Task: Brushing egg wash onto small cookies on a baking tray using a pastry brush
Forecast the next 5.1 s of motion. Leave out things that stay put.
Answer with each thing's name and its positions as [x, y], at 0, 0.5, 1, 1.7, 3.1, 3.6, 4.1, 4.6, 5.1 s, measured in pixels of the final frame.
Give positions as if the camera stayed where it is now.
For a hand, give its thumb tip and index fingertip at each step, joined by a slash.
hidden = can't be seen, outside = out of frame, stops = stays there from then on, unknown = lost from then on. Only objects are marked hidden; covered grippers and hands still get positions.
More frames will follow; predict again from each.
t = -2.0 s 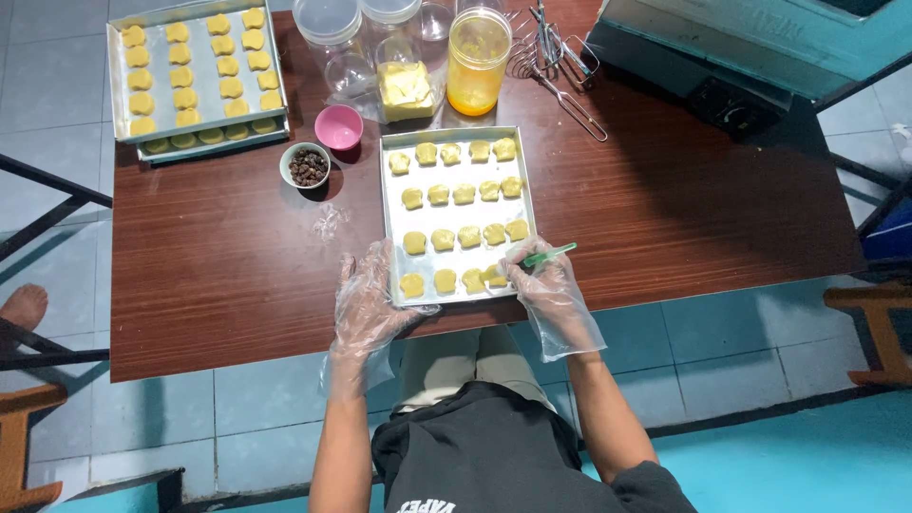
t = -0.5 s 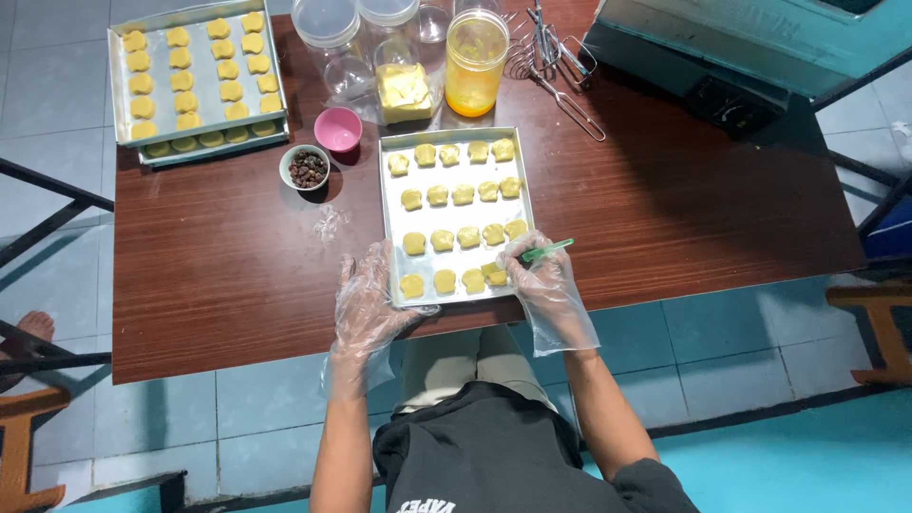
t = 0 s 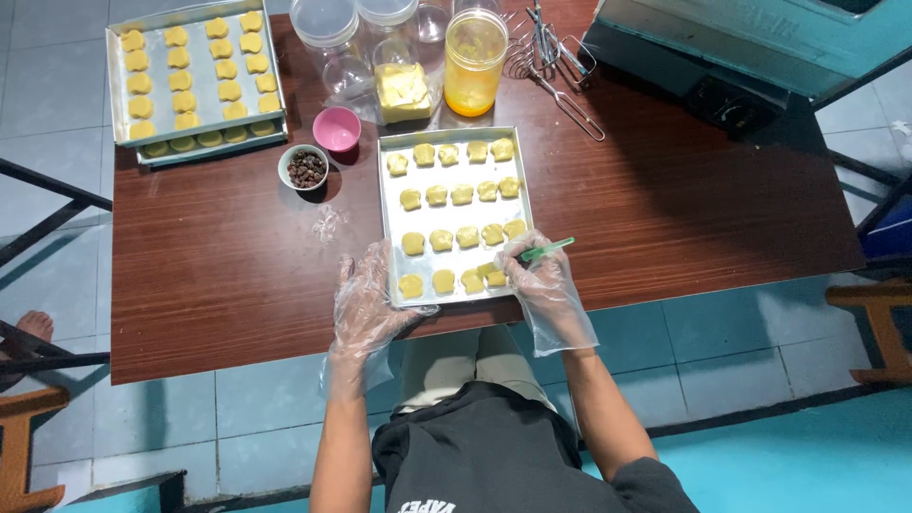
green-handled pastry brush: [529, 255] [524, 263] [521, 266] [514, 257] [517, 260] [523, 258] [511, 289] [510, 291] [518, 257]
right hand: [498, 261]/[503, 257] [505, 264]/[509, 261] [493, 273]/[496, 269] [490, 260]/[496, 256] [493, 263]/[497, 259] [496, 260]/[500, 258] [490, 287]/[493, 299] [509, 261]/[525, 259] [495, 255]/[513, 264]

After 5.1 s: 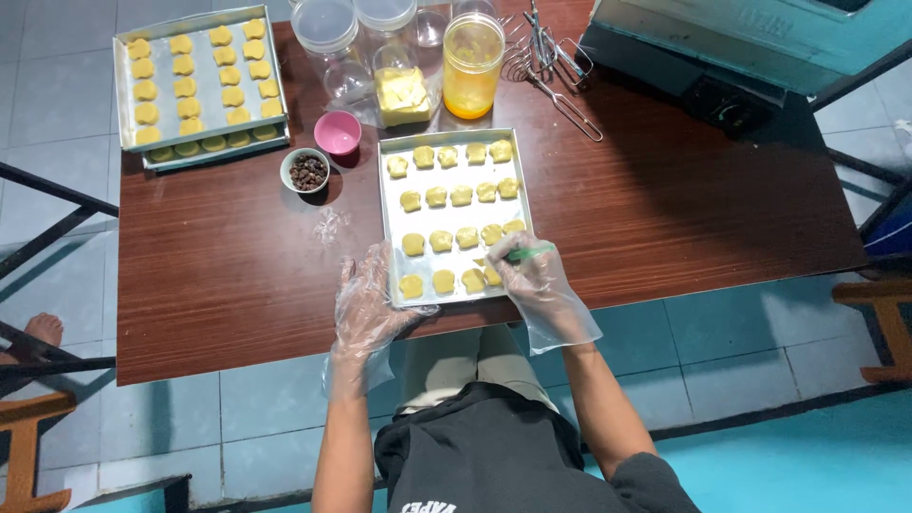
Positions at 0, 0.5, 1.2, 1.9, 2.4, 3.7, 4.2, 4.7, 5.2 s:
green-handled pastry brush: [516, 255] [509, 270] [502, 276] [511, 278] [502, 270] [525, 263] [516, 260] [498, 268] [501, 263]
right hand: [493, 253]/[511, 261] [485, 279]/[486, 282] [501, 258]/[515, 258] [517, 271]/[526, 261] [485, 262]/[489, 278] [495, 268]/[505, 267] [487, 264]/[498, 263] [477, 269]/[484, 268] [477, 270]/[480, 270]

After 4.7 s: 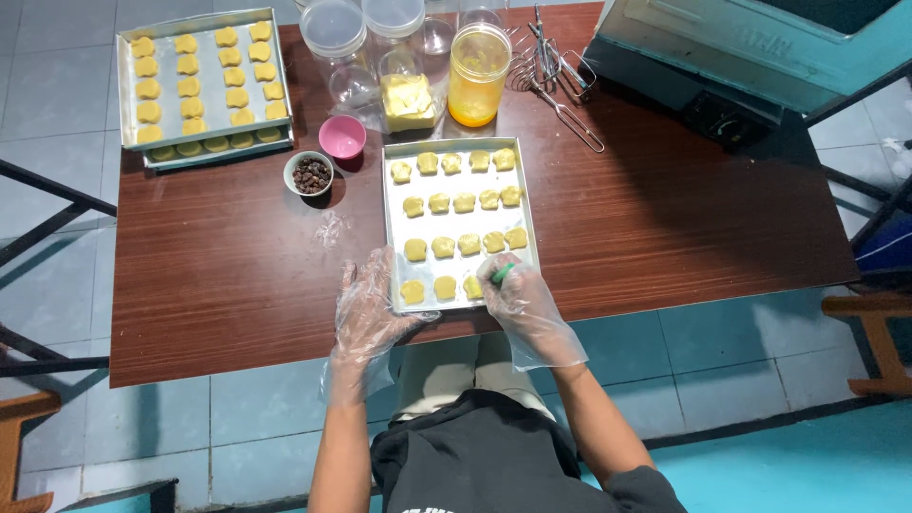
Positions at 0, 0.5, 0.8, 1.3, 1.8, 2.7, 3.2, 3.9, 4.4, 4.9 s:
green-handled pastry brush: [497, 276] [501, 272] [529, 266] [518, 293] [514, 284] [518, 273] [519, 284] [534, 280] [517, 272] [509, 269]
right hand: [477, 277]/[484, 277] [477, 278]/[480, 279] [498, 272]/[503, 269] [512, 279]/[514, 273] [518, 264]/[523, 267] [492, 284]/[500, 276] [523, 267]/[526, 272] [519, 285]/[513, 279] [496, 276]/[499, 266] [507, 256]/[526, 264]

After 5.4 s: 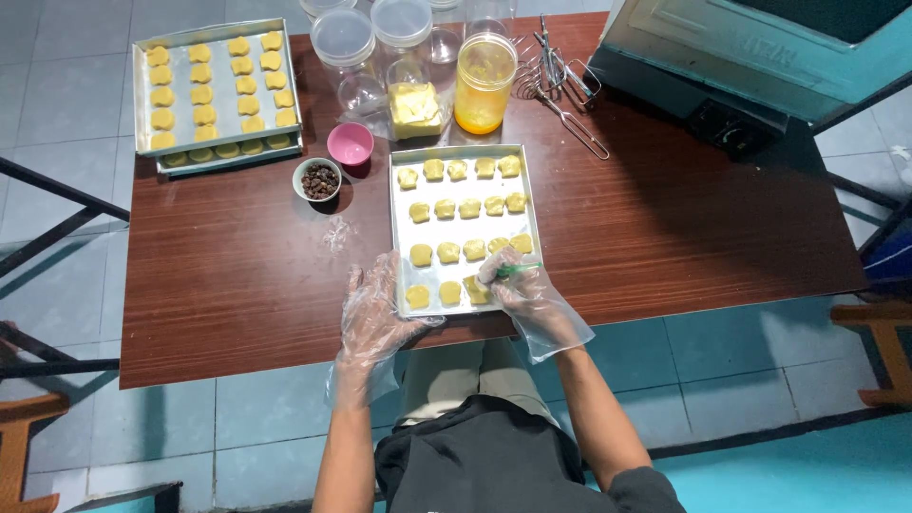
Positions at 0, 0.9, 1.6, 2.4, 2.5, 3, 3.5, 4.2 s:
right hand: [503, 262]/[522, 264] [517, 275]/[521, 279] [512, 254]/[516, 265] [513, 257]/[519, 260] [501, 280]/[506, 274] [528, 263]/[527, 260] [520, 261]/[522, 260] [518, 261]/[524, 264]

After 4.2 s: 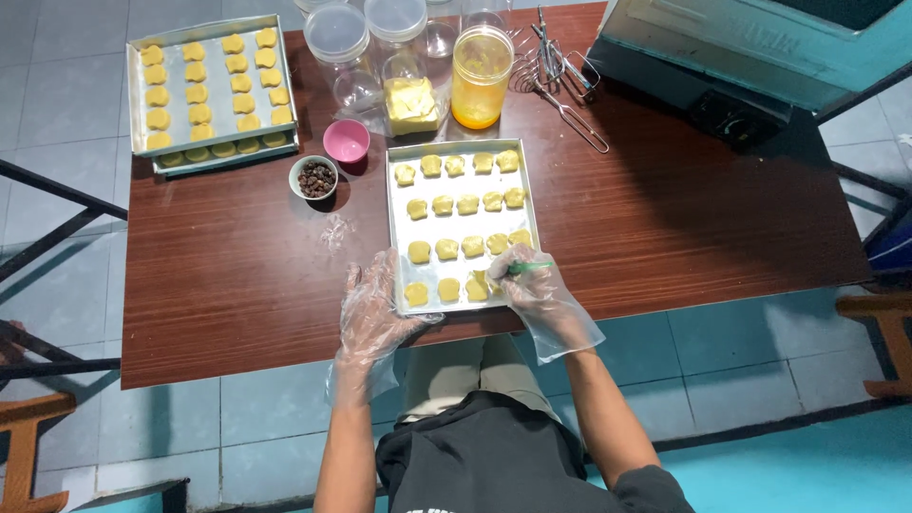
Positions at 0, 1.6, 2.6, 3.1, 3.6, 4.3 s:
right hand: [518, 258]/[524, 260] [493, 280]/[492, 276] [512, 251]/[522, 256] [515, 254]/[529, 265] [506, 264]/[515, 269] [518, 261]/[524, 265]

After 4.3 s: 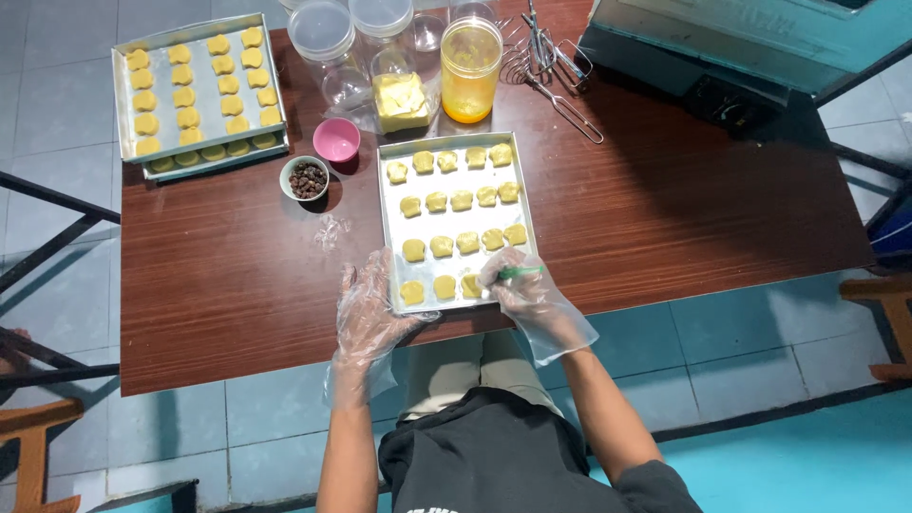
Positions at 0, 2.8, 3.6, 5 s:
green-handled pastry brush: [507, 274] [514, 257] stops
right hand: [512, 255]/[518, 259] [481, 275]/[490, 265] [487, 267]/[499, 260] [486, 266]/[493, 261]

